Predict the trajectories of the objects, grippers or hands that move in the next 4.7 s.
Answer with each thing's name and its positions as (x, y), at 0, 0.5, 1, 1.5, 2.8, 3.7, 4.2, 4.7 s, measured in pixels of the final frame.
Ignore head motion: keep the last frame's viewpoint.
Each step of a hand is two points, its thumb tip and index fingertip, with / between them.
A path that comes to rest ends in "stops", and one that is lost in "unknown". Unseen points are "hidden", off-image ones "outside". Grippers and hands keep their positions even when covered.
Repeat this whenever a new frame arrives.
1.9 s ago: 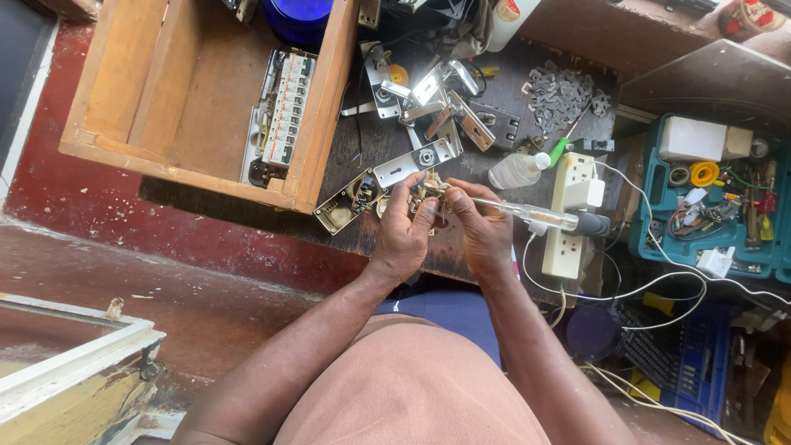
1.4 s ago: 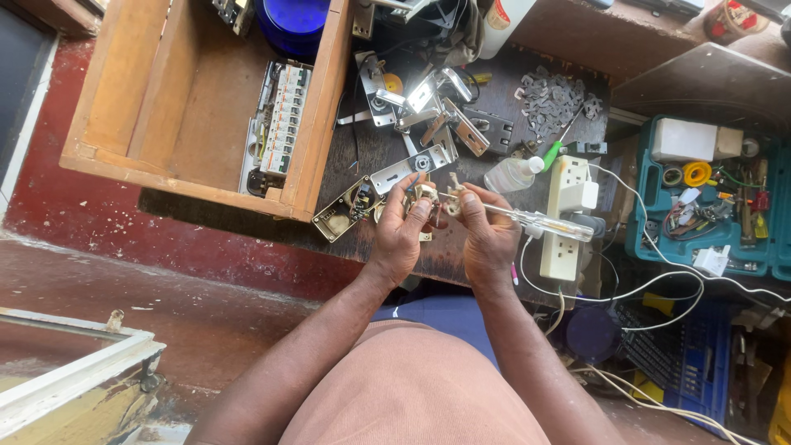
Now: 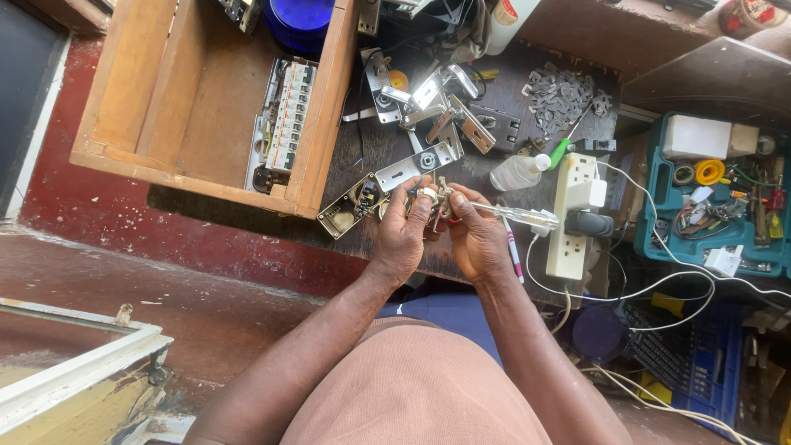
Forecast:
clear-handled tester screwdriver: (509, 214) (514, 206) (529, 212) (530, 210) (528, 210) (523, 221) (516, 226) (529, 194)
right hand: (460, 198)/(452, 188) (465, 196)/(457, 188) (463, 201)/(456, 196) (465, 205)/(455, 195) (467, 197)/(461, 190) (450, 199)/(446, 190) (453, 201)/(450, 191) (475, 186)/(467, 181)

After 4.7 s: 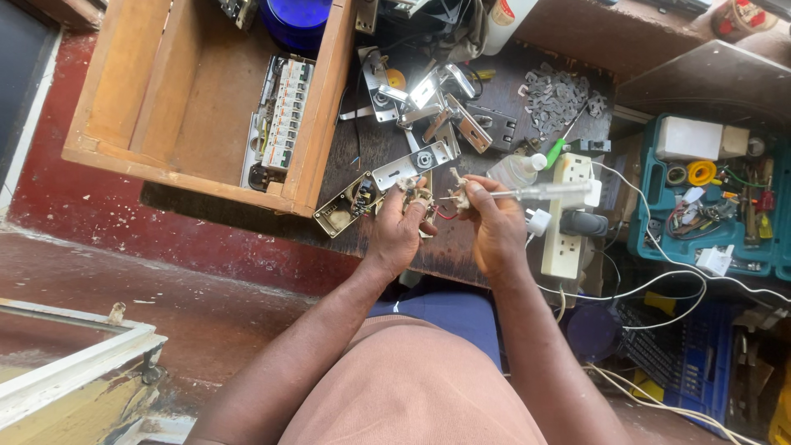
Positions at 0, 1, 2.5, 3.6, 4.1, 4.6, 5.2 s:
clear-handled tester screwdriver: (529, 193) (494, 207) (503, 204) stops
round cream electrical fitting with red and blue wires: (420, 198) (421, 211) (425, 212) (425, 218) (423, 221) (419, 220) (416, 215)
small cream and metal insert piece: (460, 192) (454, 232) (424, 195) (443, 213) (430, 221) (427, 214) (462, 220)
left hand: (421, 203)/(421, 184) (423, 217)/(426, 199) (428, 216)/(431, 210) (411, 225)/(430, 185) (411, 219)/(423, 193) (408, 216)/(422, 194) (402, 209)/(419, 186)
right hand: (474, 186)/(467, 180) (461, 213)/(463, 224) (438, 199)/(434, 192) (456, 207)/(447, 206) (435, 229)/(436, 223) (433, 222)/(430, 221) (472, 218)/(466, 212)

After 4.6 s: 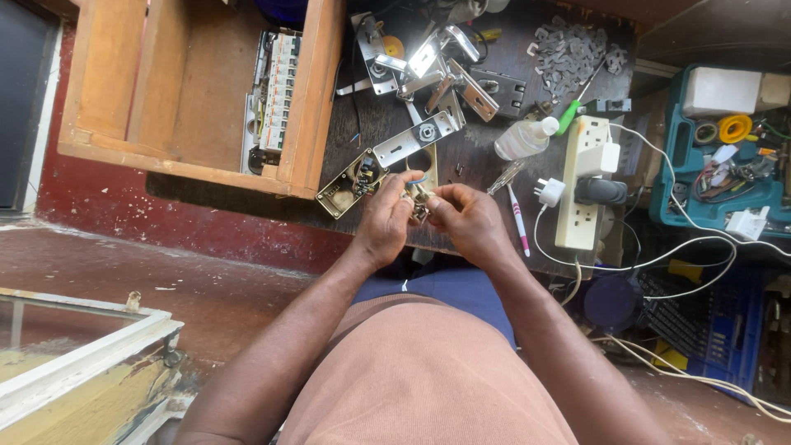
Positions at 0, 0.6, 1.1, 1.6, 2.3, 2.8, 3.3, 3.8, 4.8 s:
small cream and metal insert piece: (426, 195) (463, 200) (452, 201) (445, 211) (442, 207) (450, 204) (454, 199) (449, 203) (453, 208)
left hand: (405, 198)/(420, 175) (398, 191)/(417, 166) (393, 190)/(425, 175) (403, 198)/(434, 180) (412, 201)/(431, 183) (397, 183)/(421, 175) (394, 198)/(412, 167) (409, 214)/(427, 182) (399, 178)/(418, 177)
right hand: (432, 203)/(429, 203) (474, 198)/(468, 192) (463, 198)/(451, 193) (452, 205)/(441, 203) (440, 203)/(430, 211) (462, 199)/(455, 192) (461, 202)/(456, 189) (453, 196)/(442, 191) (458, 207)/(451, 199)

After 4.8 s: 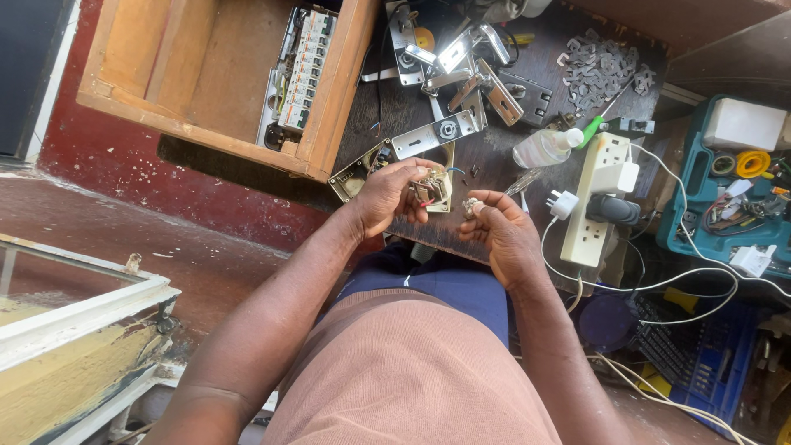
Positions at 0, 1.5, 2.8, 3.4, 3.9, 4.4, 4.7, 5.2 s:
round cream electrical fitting with red and blue wires: (428, 188) (434, 182) (444, 185) (441, 189) (431, 182) stops
small cream and metal insert piece: (472, 206) (481, 216) (488, 214) (497, 205) (488, 216) (495, 212) (489, 202) (467, 193)
left hand: (422, 170)/(440, 171) (419, 153)/(450, 165) (425, 155)/(453, 161) (420, 146)/(463, 177) (410, 144)/(445, 176) (414, 145)/(450, 169) (416, 150)/(443, 156) (410, 147)/(448, 165)
right hand: (477, 206)/(471, 197) (459, 198)/(453, 204) (466, 198)/(466, 198) (464, 189)/(461, 186) (456, 206)/(460, 202) (469, 200)/(470, 198) (489, 205)/(480, 183) (466, 198)/(467, 191)

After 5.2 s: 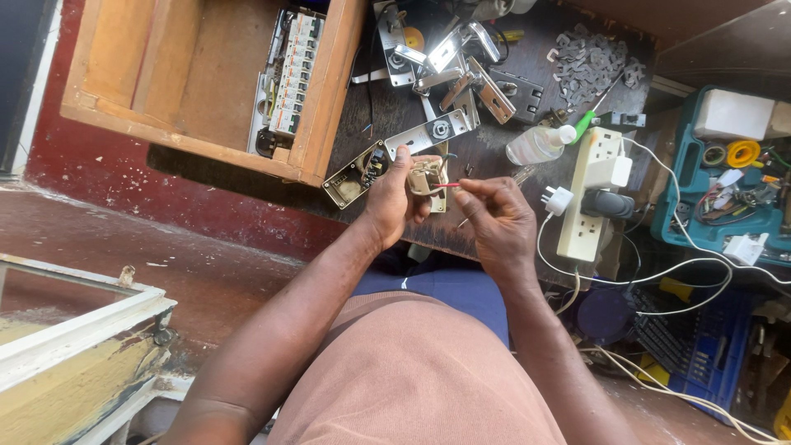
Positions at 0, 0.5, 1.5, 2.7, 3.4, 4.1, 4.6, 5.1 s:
clear-handled tester screwdriver: (518, 178) (518, 178) (500, 203) (487, 237) (494, 229) (506, 219) (508, 223) (524, 218)
round cream electrical fitting with red and blue wires: (424, 178) (426, 181) (423, 191) (429, 194) (431, 192) (435, 185) stops
small cream and metal insert piece: (457, 193) (432, 183) hidden hidden hidden hidden hidden hidden
left hand: (398, 149)/(438, 165) (398, 149)/(438, 174) (417, 159)/(431, 185) (424, 167)/(432, 180) (423, 166)/(432, 182) (428, 159)/(438, 173) (424, 155)/(435, 172) (431, 156)/(438, 173)
right hand: (455, 198)/(457, 191) (435, 195)/(440, 188) (479, 211)/(477, 217) (443, 208)/(450, 203) (437, 206)/(445, 201) (448, 197)/(456, 191) (447, 192)/(458, 187) (456, 195)/(464, 192)

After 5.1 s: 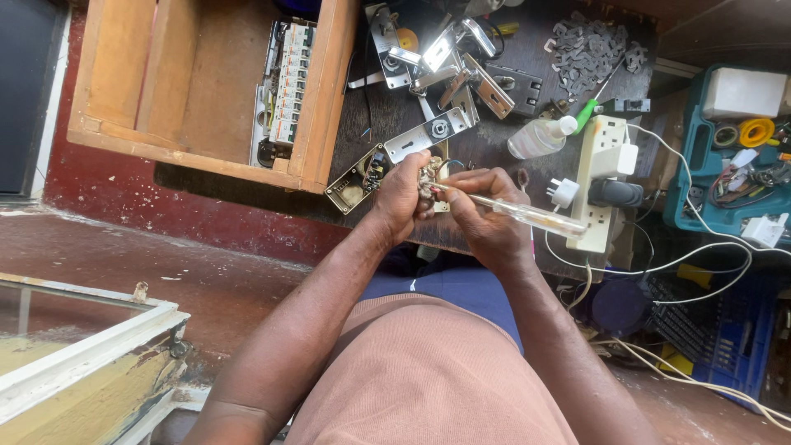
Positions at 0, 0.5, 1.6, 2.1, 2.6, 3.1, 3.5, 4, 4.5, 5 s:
clear-handled tester screwdriver: (519, 211) (525, 190) (449, 250) (437, 224) (548, 175) (518, 176) (498, 172) stops
round cream electrical fitting with red and blue wires: (429, 182) (434, 186) (429, 176) (432, 188) (430, 191) (435, 193) (438, 195) (463, 203) (503, 203) (493, 205)
left hand: (425, 153)/(434, 171) (424, 161)/(435, 174) (413, 146)/(431, 172) (417, 164)/(429, 182) (408, 157)/(439, 192) (423, 173)/(442, 175) (430, 196)/(435, 166) (458, 229)/(446, 157) (386, 179)/(389, 160) (409, 198)/(411, 194)
right hand: (450, 192)/(458, 188) (454, 190)/(460, 189) (438, 210)/(442, 189) (432, 211)/(436, 204) (503, 203)/(507, 199) (488, 197)/(485, 196) (468, 206)/(461, 200) (485, 209)/(470, 188) (523, 213)/(514, 187) (515, 215)/(504, 193)

